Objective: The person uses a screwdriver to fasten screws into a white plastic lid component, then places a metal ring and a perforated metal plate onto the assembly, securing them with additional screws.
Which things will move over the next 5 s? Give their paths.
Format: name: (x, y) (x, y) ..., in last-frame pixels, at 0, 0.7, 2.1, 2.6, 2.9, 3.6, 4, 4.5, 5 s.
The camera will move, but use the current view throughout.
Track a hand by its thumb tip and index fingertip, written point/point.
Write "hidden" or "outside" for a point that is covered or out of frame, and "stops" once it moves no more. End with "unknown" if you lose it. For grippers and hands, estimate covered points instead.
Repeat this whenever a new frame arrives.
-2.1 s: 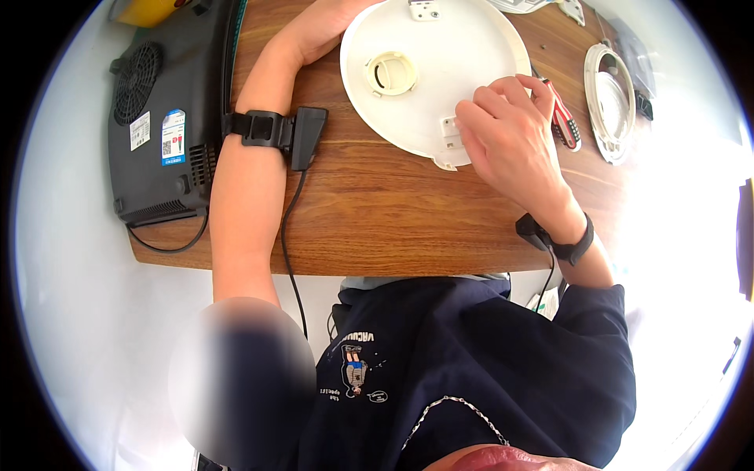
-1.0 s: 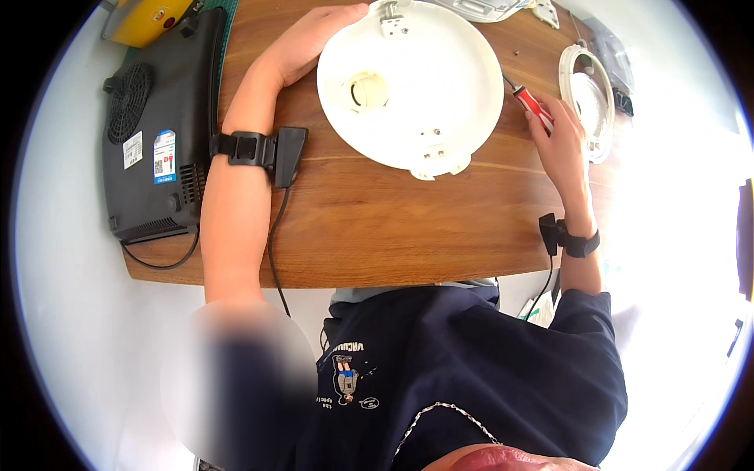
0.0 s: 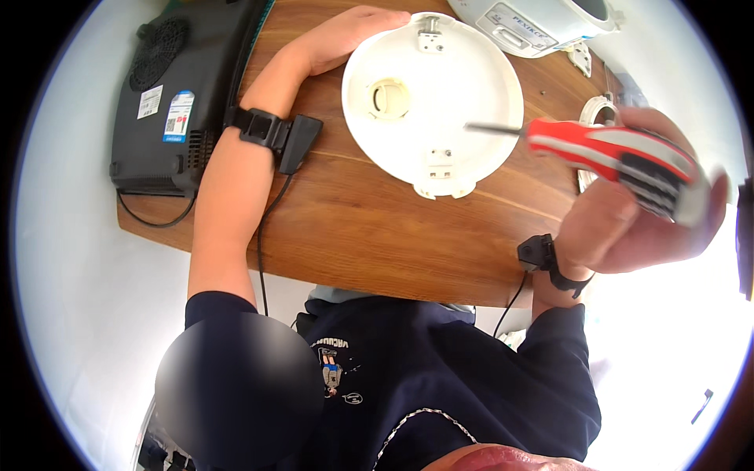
stars-and-stripes screwdriver: (574, 144) (526, 121) (524, 141) (501, 161) (500, 160) (502, 157) (504, 148) (506, 160) (506, 152)
right hand: (628, 179)/(705, 125) (517, 119)/(589, 51) (532, 166)/(565, 90) (490, 221)/(540, 133) (546, 198)/(547, 106) (520, 196)/(555, 102) (516, 197)/(564, 86) (510, 201)/(557, 98) (540, 186)/(565, 97)

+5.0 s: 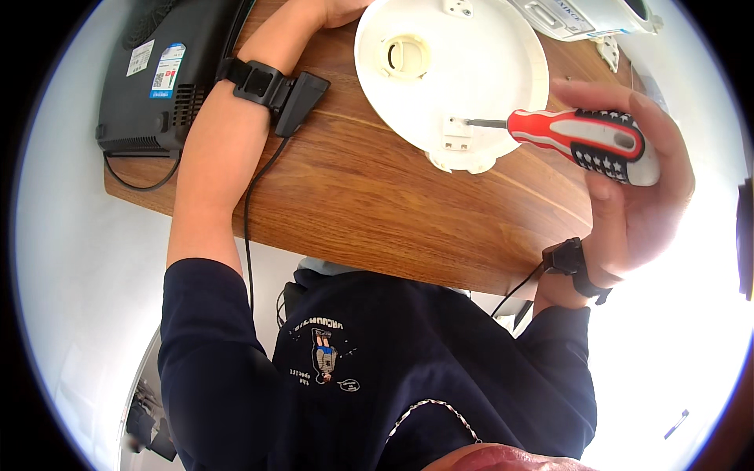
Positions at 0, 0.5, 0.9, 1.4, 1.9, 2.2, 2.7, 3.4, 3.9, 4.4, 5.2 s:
round white plastic lid: (451, 71) (449, 71) (444, 71) (436, 64) (443, 66) (444, 67) (444, 67) (441, 57) (408, 36) (423, 44) (437, 51)
stars-and-stripes screwdriver: (550, 132) (553, 123) (568, 131) (565, 130) (593, 136) (569, 110) (573, 110) (673, 142) (594, 83) (520, 62) (538, 66)
small silver screw: (465, 121) (475, 118) (506, 124) (526, 132) (549, 132) (514, 125) (519, 123) (459, 103) (387, 74) (414, 83) (448, 96)
left hand: outside outside outside outside outside outside/(445, 1) outside outside outside stops
right hand: (579, 178)/(620, 85) (593, 153)/(626, 89) (608, 161)/(613, 70) (553, 154)/(600, 93) (573, 156)/(632, 101) (566, 121)/(625, 77) (567, 112)/(626, 77) unknown

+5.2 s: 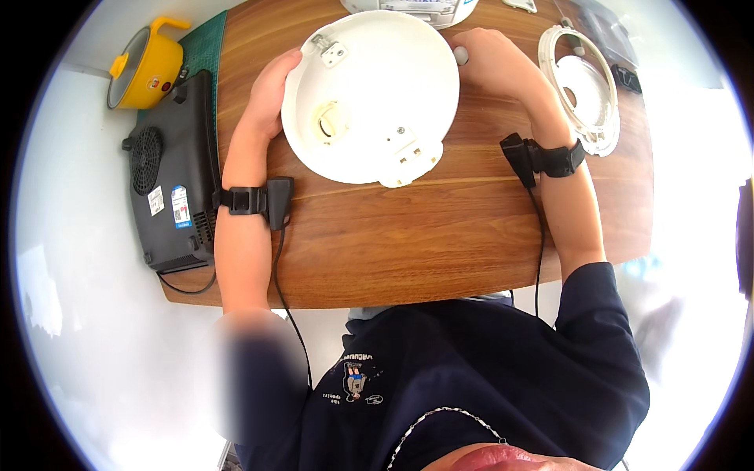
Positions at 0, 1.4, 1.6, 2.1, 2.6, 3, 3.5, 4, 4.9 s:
stars-and-stripes screwdriver: (461, 55) (462, 55) (463, 54) (470, 46) (473, 41) (456, 63) (427, 116) (426, 122) (425, 128)
small silver screw: (401, 130) (406, 124) (411, 126) (416, 125) (416, 124) (421, 124) hidden hidden hidden
small silver screw: hidden hidden hidden hidden hidden (422, 73) (409, 127) (408, 134) hidden
left hand: (297, 53)/(326, 53) (297, 49)/(328, 51) (301, 49)/(328, 53) (306, 48)/(332, 52) stops
right hand: (452, 65)/(452, 57) (459, 57)/(459, 55) (463, 57)/(462, 56) (460, 52)/(461, 50) (463, 43)/(465, 36) (430, 74)/(430, 63) (415, 128)/(413, 113) (413, 128)/(410, 119) (410, 134)/(416, 126)

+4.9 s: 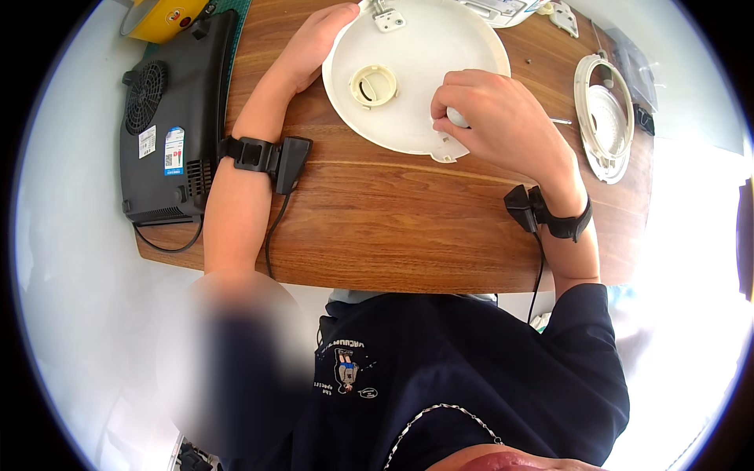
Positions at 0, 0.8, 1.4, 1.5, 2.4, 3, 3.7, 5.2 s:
stars-and-stripes screwdriver: (459, 118) (459, 114) (457, 109) (457, 109) (463, 107) (468, 100) (472, 99) (527, 103)
right hand: (443, 120)/(451, 113) (443, 117)/(451, 113) (445, 113)/(449, 115) (445, 114)/(449, 115) (448, 111)/(450, 112) (457, 110)/(453, 108) (455, 109)/(456, 104) (628, 82)/(585, 67)

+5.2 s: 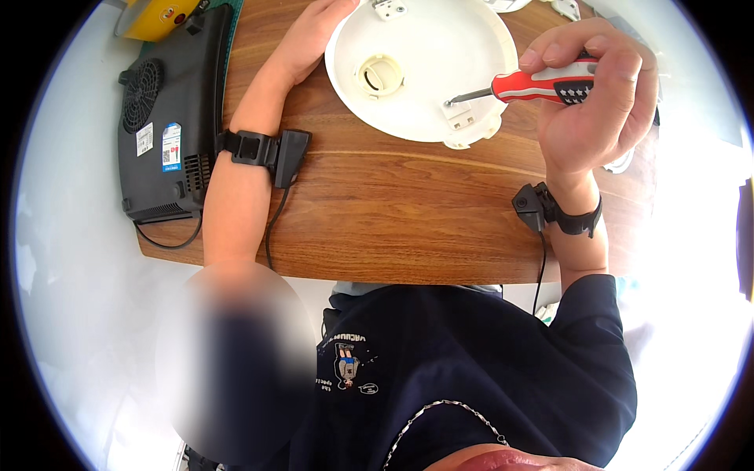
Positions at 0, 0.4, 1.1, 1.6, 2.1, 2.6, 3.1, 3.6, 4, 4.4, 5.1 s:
stars-and-stripes screwdriver: (528, 86) (526, 90) (518, 93) (502, 80) (494, 99) (499, 95) (487, 98) (486, 94) (488, 92) (485, 93) (493, 82)
right hand: (633, 64)/(587, 49) (638, 79)/(590, 55) (617, 73)/(572, 49) (520, 67)/(554, 19) (515, 108)/(499, 46) (511, 111)/(527, 1) (461, 155)/outside (481, 92)/(479, 5) (495, 105)/(498, 31) (505, 97)/(501, 28) (503, 82)/(529, 25)

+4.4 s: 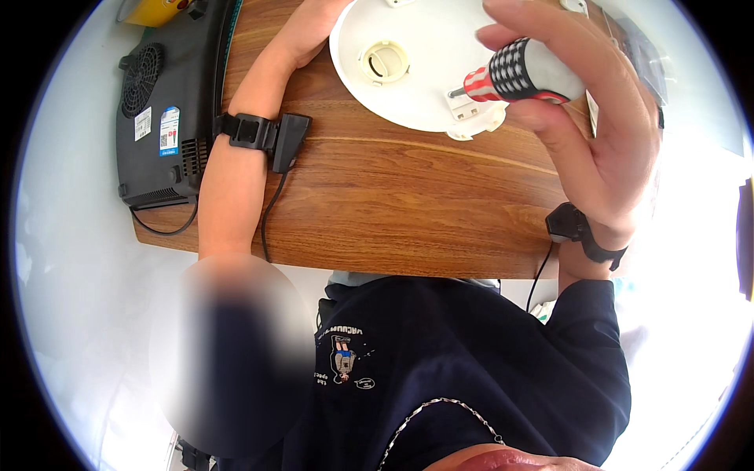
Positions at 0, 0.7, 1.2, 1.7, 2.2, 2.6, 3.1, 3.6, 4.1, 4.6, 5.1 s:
round white plastic lid: (426, 49) (425, 51) (423, 52) (416, 51) (406, 72) (407, 76) (412, 75) (428, 73) (436, 73) stops
stars-and-stripes screwdriver: (492, 79) (501, 69) (496, 68) (509, 56) (640, 93) (537, 47) (526, 46) (476, 20) (436, 9) stops
small silver screw: (450, 94) (449, 95) (450, 96) (430, 121) stops
small silver screw: hidden hidden hidden hidden (516, 56) (516, 56) (508, 45) (411, 19) (366, 18) stops
left hand: outside outside/(379, 0) outside outside/(373, 0) outside/(380, 9) outside/(379, 9) outside/(384, 12) (378, 0)/(389, 18) (385, 1)/(397, 17) stops
right hand: (513, 85)/(511, 14) (510, 70)/(539, 13) (508, 85)/(511, 2) (510, 73)/outside (633, 33)/(635, 16) (526, 49)/(524, 42) (512, 49)/(512, 45) (448, 22)/(446, 16) (416, 12)/(415, 8) stops

